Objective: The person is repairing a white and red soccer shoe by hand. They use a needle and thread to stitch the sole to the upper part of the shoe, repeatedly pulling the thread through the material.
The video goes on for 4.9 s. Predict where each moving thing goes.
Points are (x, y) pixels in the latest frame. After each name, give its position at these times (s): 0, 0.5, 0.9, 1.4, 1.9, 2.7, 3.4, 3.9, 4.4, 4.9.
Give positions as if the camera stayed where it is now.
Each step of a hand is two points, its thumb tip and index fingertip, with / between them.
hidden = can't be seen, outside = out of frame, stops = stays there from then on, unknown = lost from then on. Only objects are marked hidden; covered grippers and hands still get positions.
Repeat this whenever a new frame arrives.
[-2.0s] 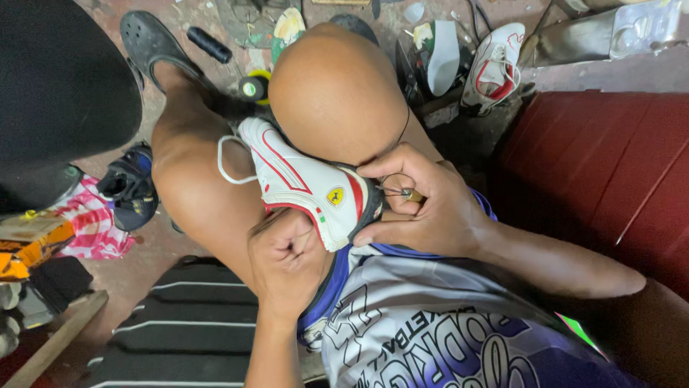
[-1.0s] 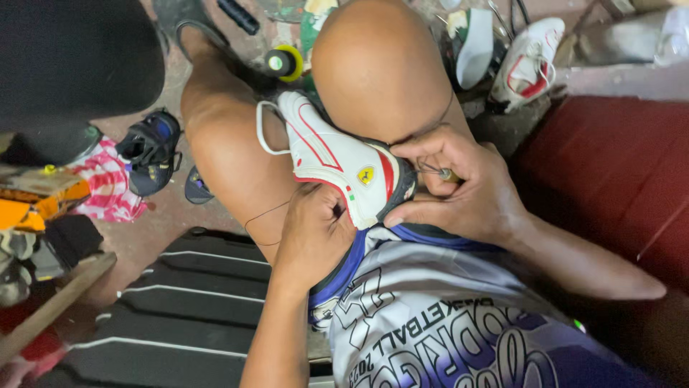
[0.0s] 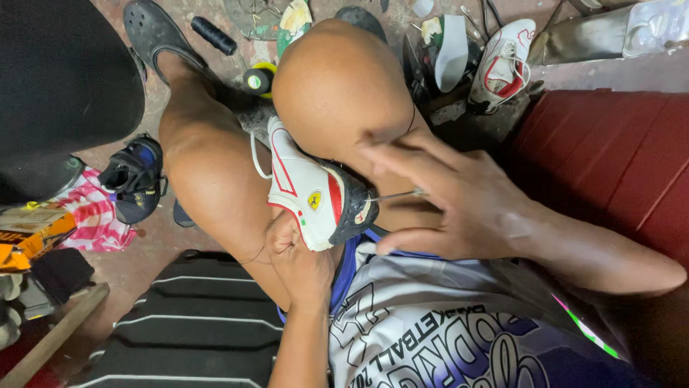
white and red sneaker: (311, 188) (312, 192) (315, 198) (305, 179) (301, 161) (297, 179) (292, 169) (327, 173) (329, 171) (324, 181)
wooden-handled stitching awl: (413, 193) (433, 168) (395, 178) (480, 148) (374, 257) (381, 225) (411, 203) (431, 188) (435, 179) (414, 196)
black thread: (254, 257) (405, 118) (405, 122) (399, 150) (380, 153) (380, 153) (380, 153) (254, 261) (401, 152) (405, 141)
left hand: (319, 208)/(323, 215) (343, 228)/(346, 227) (338, 229)/(342, 213) (326, 239)/(316, 197) (313, 260)/(302, 195) (367, 267)/(330, 213) (373, 252)/(346, 236) (231, 279)/(234, 280) (346, 228)/(349, 213) (307, 227)/(324, 229)
right hand: (387, 243)/(375, 143) (410, 181)/(419, 203) (370, 194)/(387, 204) (464, 120)/(438, 129) (399, 257)/(369, 249) (409, 228)/(382, 224) (375, 223)/(377, 224) (426, 197)/(424, 190) (430, 192)/(427, 184) (411, 199)/(401, 197)

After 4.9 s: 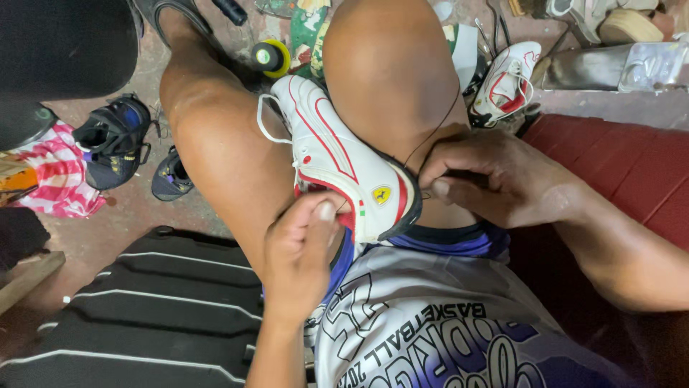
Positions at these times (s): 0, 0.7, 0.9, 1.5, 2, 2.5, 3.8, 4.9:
white and red sneaker: (344, 164) (331, 173) (333, 175) (329, 181) (353, 139) (353, 139) (353, 139) (341, 161)
wooden-handled stitching awl: (439, 185) (411, 198) (418, 197) (440, 193) (459, 190) (443, 212) (418, 217) (427, 204)
black thread: (436, 129) (417, 127) (420, 127) (417, 180) (424, 138) (420, 210) (425, 123) (294, 230)
left hand: (325, 208)/(340, 212) (361, 216)/(366, 208) (358, 223)/(365, 217) (331, 229)/(335, 227) (426, 210)/(425, 195) (376, 214)/(387, 163) (399, 219)/(388, 158) (242, 240)/(230, 277)
right hand: (435, 188)/(425, 185) (438, 199)/(417, 187) (425, 211)/(418, 190) (456, 171)/(507, 150) (450, 223)/(483, 190) (439, 221)/(440, 212) (439, 208)/(415, 176) (383, 250)/(384, 179)

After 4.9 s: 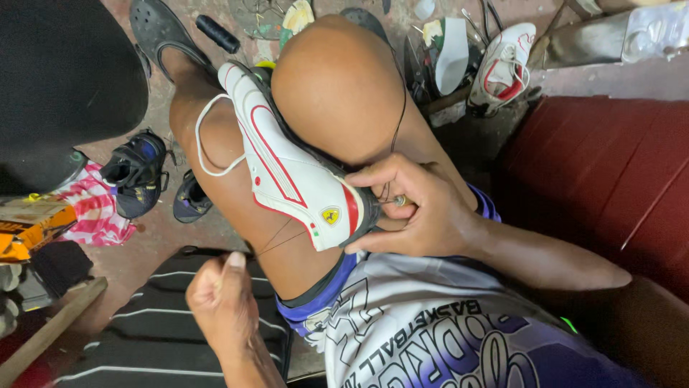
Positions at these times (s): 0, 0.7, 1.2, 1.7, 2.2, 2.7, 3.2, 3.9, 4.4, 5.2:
white and red sneaker: (293, 167) (295, 158) (290, 163) (285, 166) (287, 165) (283, 174) (277, 163) (265, 160) (266, 152) (257, 144)
wooden-handled stitching awl: (399, 200) (393, 197) (387, 181) (479, 125) (442, 170) (387, 172) (379, 208) (369, 251) (366, 238) hidden
black thread: (282, 235) (390, 138) (394, 115) (410, 176) (397, 183) (409, 125) (403, 124) (411, 145) stops
left hand: (233, 248)/(224, 283) (335, 221)/(334, 203) (334, 221)/(331, 209) (314, 219)/(309, 222) (325, 235)/(332, 218) (346, 234)/(340, 219) (346, 237)/(326, 214) (317, 272)/(306, 210) (338, 263)/(324, 213) (337, 220)/(339, 221)
right hand: (360, 249)/(355, 180) (360, 245)/(350, 160) (388, 229)/(371, 158) (457, 153)/(454, 136) (410, 186)/(412, 185) (363, 183)/(387, 197) (387, 167)/(384, 197) (402, 254)/(369, 242) (406, 256)/(374, 227) (374, 215)/(376, 209)

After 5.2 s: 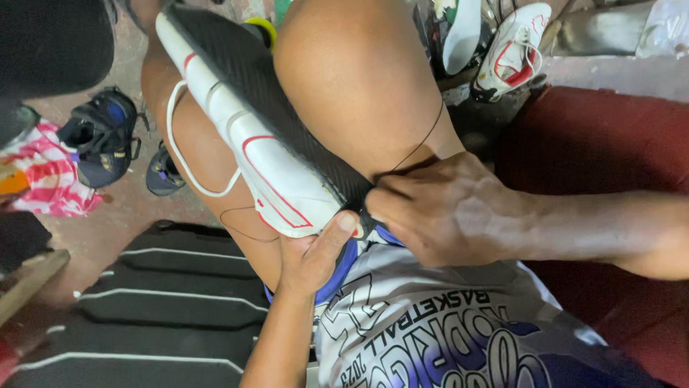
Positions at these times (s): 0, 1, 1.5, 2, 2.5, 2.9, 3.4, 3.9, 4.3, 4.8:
white and red sneaker: (264, 135) (315, 140) (304, 152) (294, 146) (303, 154) (296, 156) (293, 151) (292, 156) (295, 156) (296, 151)
wooden-handled stitching awl: hidden (429, 173) (404, 199) (387, 184) hidden hidden hidden (404, 195) (481, 136) (438, 188)
black thread: (420, 145) (308, 261) (448, 122) (432, 129) (434, 141) (428, 142) (428, 138) (420, 146) (414, 168) (430, 146)
left hand: (349, 220)/(349, 220) (283, 273)/(288, 272) (327, 216)/(335, 218) (330, 216)/(346, 206) (337, 221)/(349, 212) (337, 224)/(347, 210) (323, 227)/(340, 212) (321, 232)/(341, 217) (305, 241)/(308, 224) (406, 215)/(400, 206)
right hand: (392, 218)/(394, 212) (433, 185)/(422, 183) (424, 201)/(410, 192) (421, 209)/(401, 193) (427, 208)/(403, 195) (418, 212)/(403, 200) (416, 211)/(405, 199) (407, 217)/(433, 182) (448, 164)/(499, 143) (427, 225)/(458, 188)

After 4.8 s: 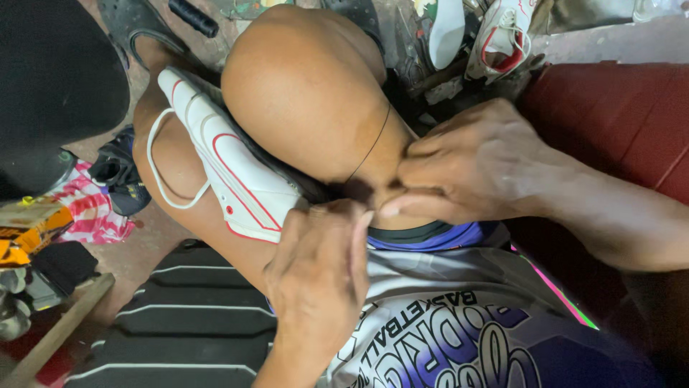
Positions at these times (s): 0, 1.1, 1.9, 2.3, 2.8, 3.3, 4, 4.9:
white and red sneaker: (245, 170) (245, 170) (245, 170) (260, 166) (262, 162) (262, 173) (268, 166) (274, 173)
wooden-handled stitching awl: (401, 189) hidden (367, 238) (396, 202) (389, 197) (385, 195) (389, 194) hidden
black thread: (371, 151) (355, 199) (363, 150) (375, 134) (389, 133) (380, 141) (388, 132) (395, 105)
left hand: (362, 218)/(353, 210) (384, 253)/(317, 177) (359, 245)/(319, 187) (291, 237)/(292, 223) (260, 250)/(250, 291) (288, 246)/(284, 227) (302, 228)/(300, 238) (325, 242)/(329, 228)
right hand: (392, 226)/(422, 187) (394, 181)/(391, 172) (390, 219)/(357, 192) (368, 257)/(352, 176) (350, 252)/(340, 179) (350, 256)/(337, 179) (387, 247)/(356, 156) (356, 178)/(381, 189)

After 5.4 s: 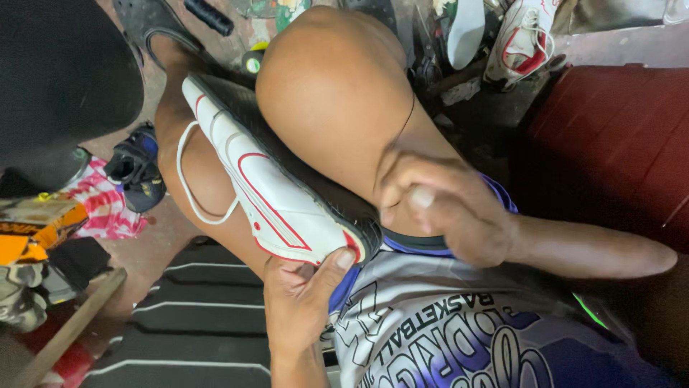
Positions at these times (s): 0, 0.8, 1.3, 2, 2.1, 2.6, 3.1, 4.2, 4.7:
white and red sneaker: (278, 181) (251, 192) (250, 182) (259, 170) (259, 167) (276, 176) (280, 181) (303, 184) (302, 188)
wooden-handled stitching awl: hidden (354, 291) (362, 275) (368, 229) (368, 230) (372, 235) (392, 230) (398, 218) (382, 221)
black thread: (405, 124) (401, 164) (401, 164) (401, 164) (401, 164) (401, 164) (401, 164) (296, 290) (398, 159)
left hand: (349, 256)/(343, 241) (319, 313)/(301, 242) (331, 305)/(321, 257) (361, 262)/(349, 251) (362, 260)/(349, 249) (372, 263)/(358, 249) (299, 286)/(302, 279) (270, 270)/(292, 272) (335, 242)/(342, 248)
right hand: (411, 191)/(396, 203) (408, 291)/(366, 278) (423, 289)/(376, 264) (390, 243)/(376, 232) (387, 240)/(382, 233) (382, 233)/(383, 229) (394, 227)/(394, 224) (408, 217)/(398, 211) (409, 230)/(389, 216)

